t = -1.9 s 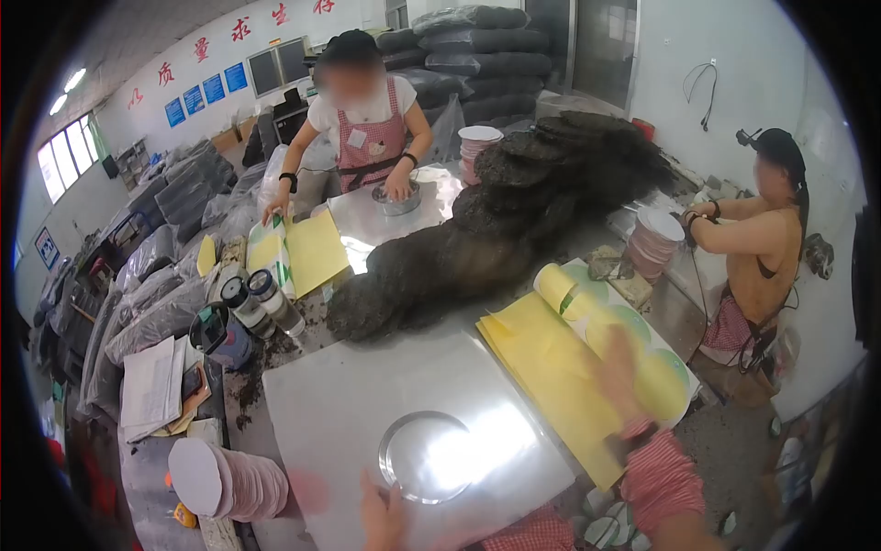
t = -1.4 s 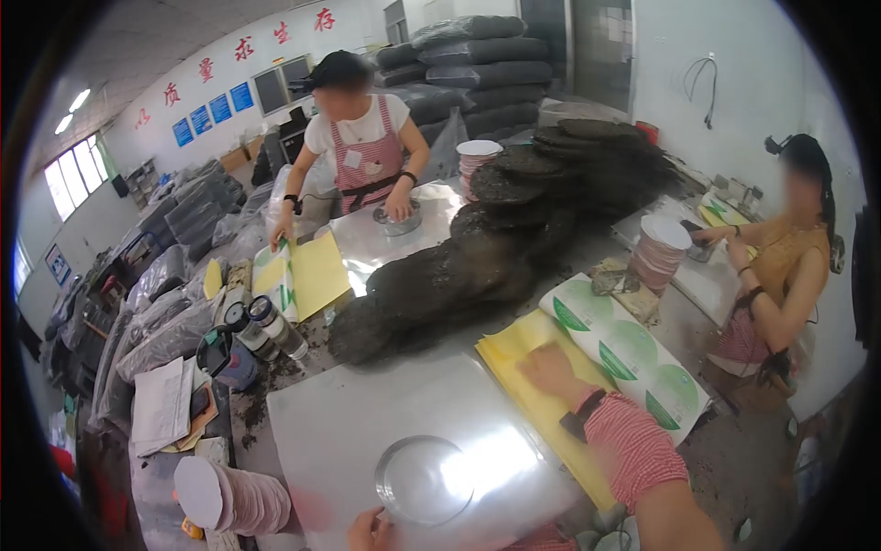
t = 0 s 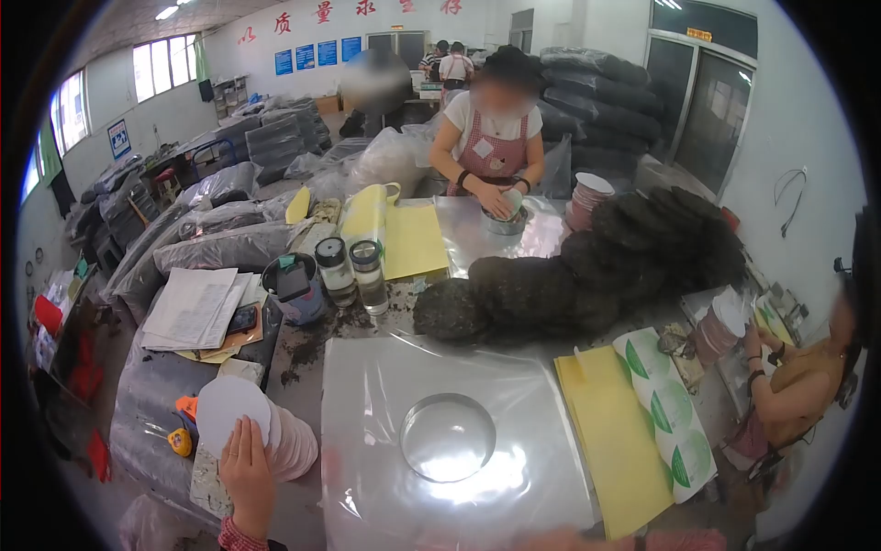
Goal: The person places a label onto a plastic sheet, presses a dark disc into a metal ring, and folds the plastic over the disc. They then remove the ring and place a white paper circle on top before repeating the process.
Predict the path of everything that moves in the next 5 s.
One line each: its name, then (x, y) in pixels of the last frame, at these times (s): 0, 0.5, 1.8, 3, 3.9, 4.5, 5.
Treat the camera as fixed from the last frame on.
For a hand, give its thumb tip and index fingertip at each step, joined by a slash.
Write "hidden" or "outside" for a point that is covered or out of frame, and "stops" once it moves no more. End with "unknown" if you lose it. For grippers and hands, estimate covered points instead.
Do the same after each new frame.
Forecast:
dark fibrous disc: hidden (556, 293) (455, 443) stops
round green and white label: (691, 460) (691, 460) (691, 460) (691, 460) (691, 460) (691, 457) (741, 479)

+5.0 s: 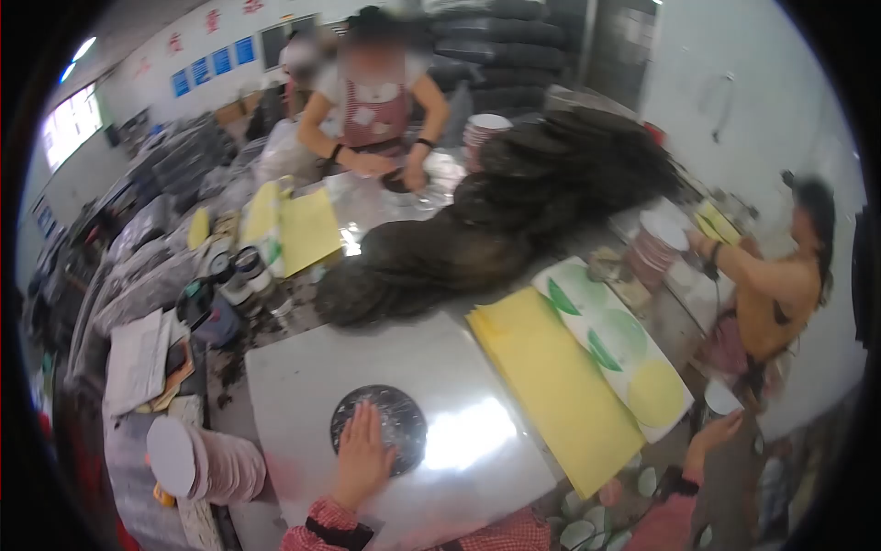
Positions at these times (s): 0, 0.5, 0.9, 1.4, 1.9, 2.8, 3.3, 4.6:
metal ring: (379, 431) (379, 431) (379, 431) (416, 467) (390, 488) (357, 428) stops
clear plastic sheet: (380, 430) (380, 430) (380, 430) (348, 463) hidden hidden hidden hidden
dark fibrous disc: (379, 431) (379, 431) (379, 431) (347, 465) hidden hidden hidden hidden
round green and white label: (721, 399) (367, 430) (374, 436) (343, 460) hidden hidden hidden hidden
clear plastic sheet: hidden hidden hidden (368, 440) (387, 446) (375, 432) stops
white paper circle: (171, 456) (171, 456) (171, 456) (171, 456) (171, 456) (171, 450) (232, 444) hidden
dark fibrous disc: (350, 293) (350, 293) (350, 293) (350, 293) (350, 293) (350, 293) (347, 293) (381, 405)
left hand: (396, 449)/(375, 412) (402, 452)/(393, 421) (327, 444)/(321, 422) (376, 489)/(362, 463) outside/(329, 546) (195, 472)/(180, 453) (250, 486)/(247, 477) (371, 428)/(358, 379)
right hand: (722, 408)/(724, 404) (392, 476)/(391, 420) (357, 461)/(338, 423) (380, 451)/(379, 422) (437, 517)/(426, 489) outside/(472, 547) (367, 311)/(358, 303) (380, 404)/(373, 380)

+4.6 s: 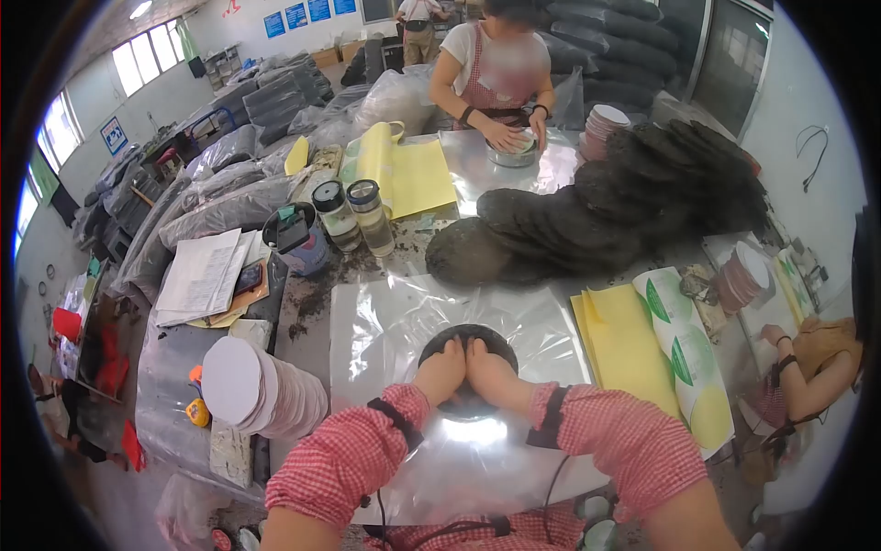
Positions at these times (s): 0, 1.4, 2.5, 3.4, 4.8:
dark fibrous disc: (468, 366) (473, 403) stops
round green and white label: (691, 358) (691, 358) (691, 358) (691, 358) (660, 362)
left hand: (452, 388)/(454, 336) (468, 427)/(459, 399) (480, 416)/(474, 384) (483, 430)/(470, 384) (484, 426)/(473, 384)
right hand: (472, 366)/(470, 339) (504, 419)/(543, 361) (502, 364)/(487, 369) (512, 392)/(510, 387) (643, 389)/(663, 361)

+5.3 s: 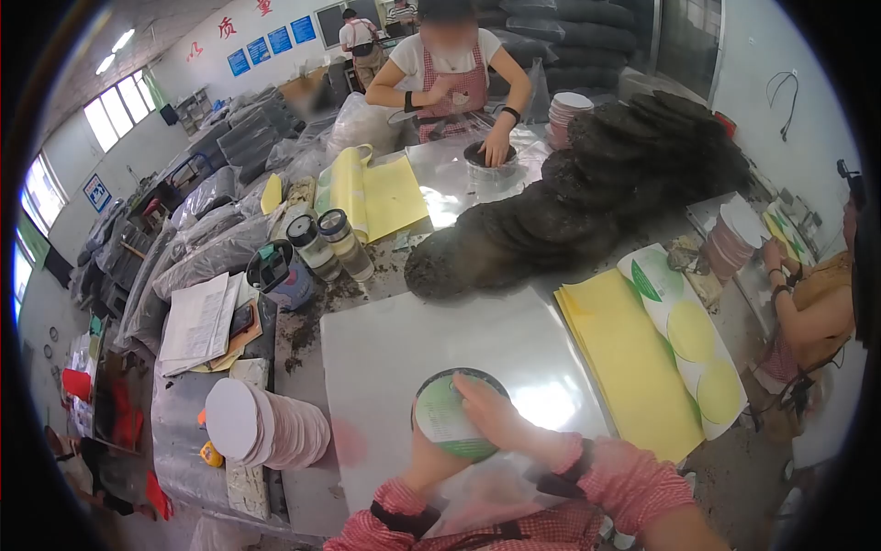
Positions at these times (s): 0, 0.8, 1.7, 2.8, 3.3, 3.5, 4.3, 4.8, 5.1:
metal ring: (461, 413) (475, 461) (440, 524) (446, 406) stops
dark fibrous disc: (442, 266) (442, 266) (442, 266) (438, 265) (433, 386) (434, 387) (436, 392) (449, 409) (449, 409)
left hand: (478, 443)/(469, 402) (431, 479)/(420, 458) (382, 516)/(382, 513) (266, 452)/(260, 440) (446, 467)/(452, 452) (436, 422)/(413, 368) (439, 442)/(429, 419) (444, 543)/(456, 541) (442, 446)/(418, 411)
right hand: (455, 429)/(458, 387) (443, 455)/(433, 435) (492, 546)/(491, 524) (459, 294)/(444, 276) (478, 437)/(456, 406) (459, 433)/(441, 371) (463, 449)/(459, 419) (520, 550)/(506, 537) (481, 451)/(488, 396)

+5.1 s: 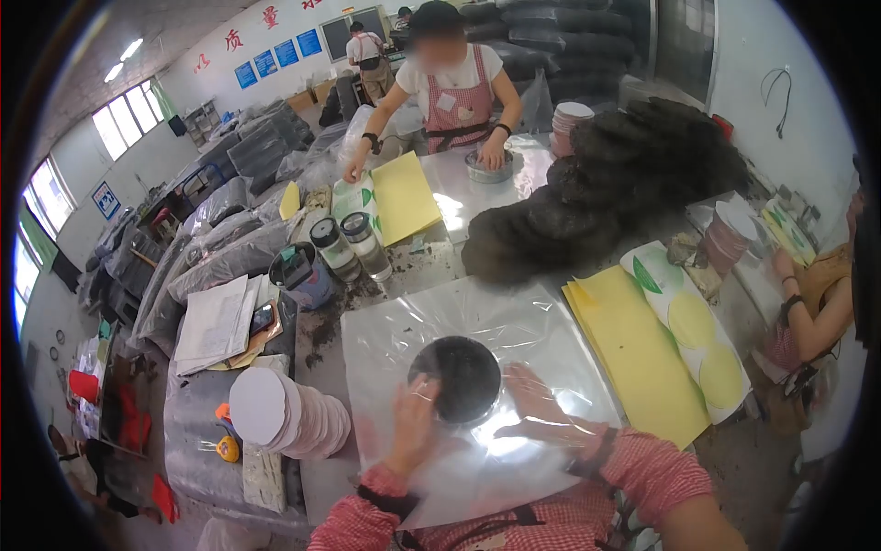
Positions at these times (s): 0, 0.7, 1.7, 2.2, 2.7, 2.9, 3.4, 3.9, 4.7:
clear plastic sheet: (465, 399) (458, 377) (467, 399) stops
left hand: (462, 426)/(439, 392) (466, 393)/(436, 360) (492, 419)/(470, 380) stops
right hand: (498, 433)/(503, 381) (480, 386)/(469, 358) (592, 336)/(591, 326) (640, 288)/(645, 283) (652, 296)/(657, 286) (654, 292)/(658, 283) (656, 287)/(657, 284) (654, 288)/(656, 284) (653, 281)/(650, 282)

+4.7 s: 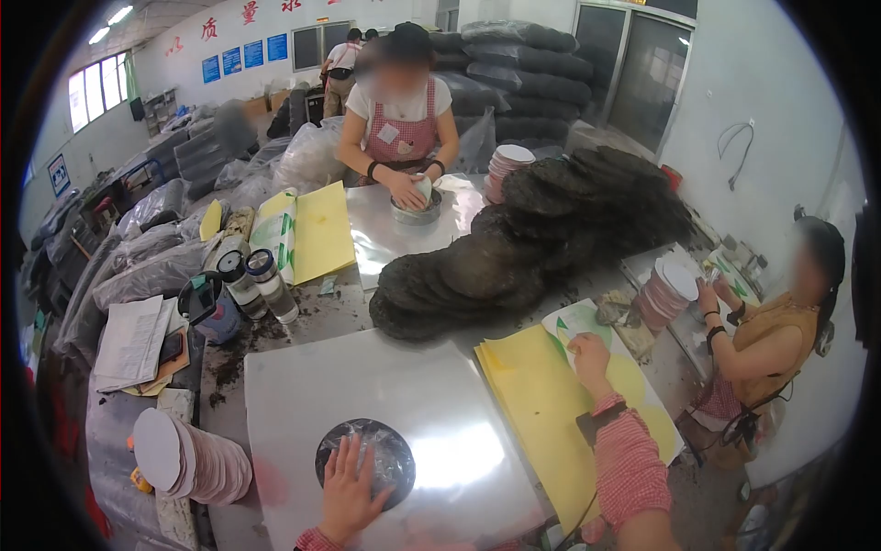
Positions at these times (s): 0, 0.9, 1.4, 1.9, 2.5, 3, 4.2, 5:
metal ring: (365, 466) (365, 466) (365, 466) (365, 466) (365, 466) (380, 471) (353, 466) (343, 446)
round green and white label: (580, 329) (349, 472) (361, 452) (373, 419) (345, 465) (363, 471) hidden hidden
clear plastic sheet: hidden hidden hidden hidden (366, 452) (366, 452) (351, 476) (365, 456)
white paper circle: (157, 449) (157, 449) (157, 449) (157, 449) (157, 449) (157, 449) (157, 449) (177, 437)
left hand: (392, 487)/(368, 447) (390, 483)/(383, 454) (394, 478)/(374, 444) (393, 480)/(375, 444) (399, 491)/(392, 460) (347, 489)/(337, 462) outside/(307, 550) (207, 489)/(200, 476)
right hand: (578, 344)/(574, 345) (405, 496)/(402, 455) (426, 460)/(415, 450) (426, 477)/(421, 463) (367, 467)/(364, 423) (348, 492)/(334, 453) (382, 529)/(391, 505) (499, 286)/(490, 270)

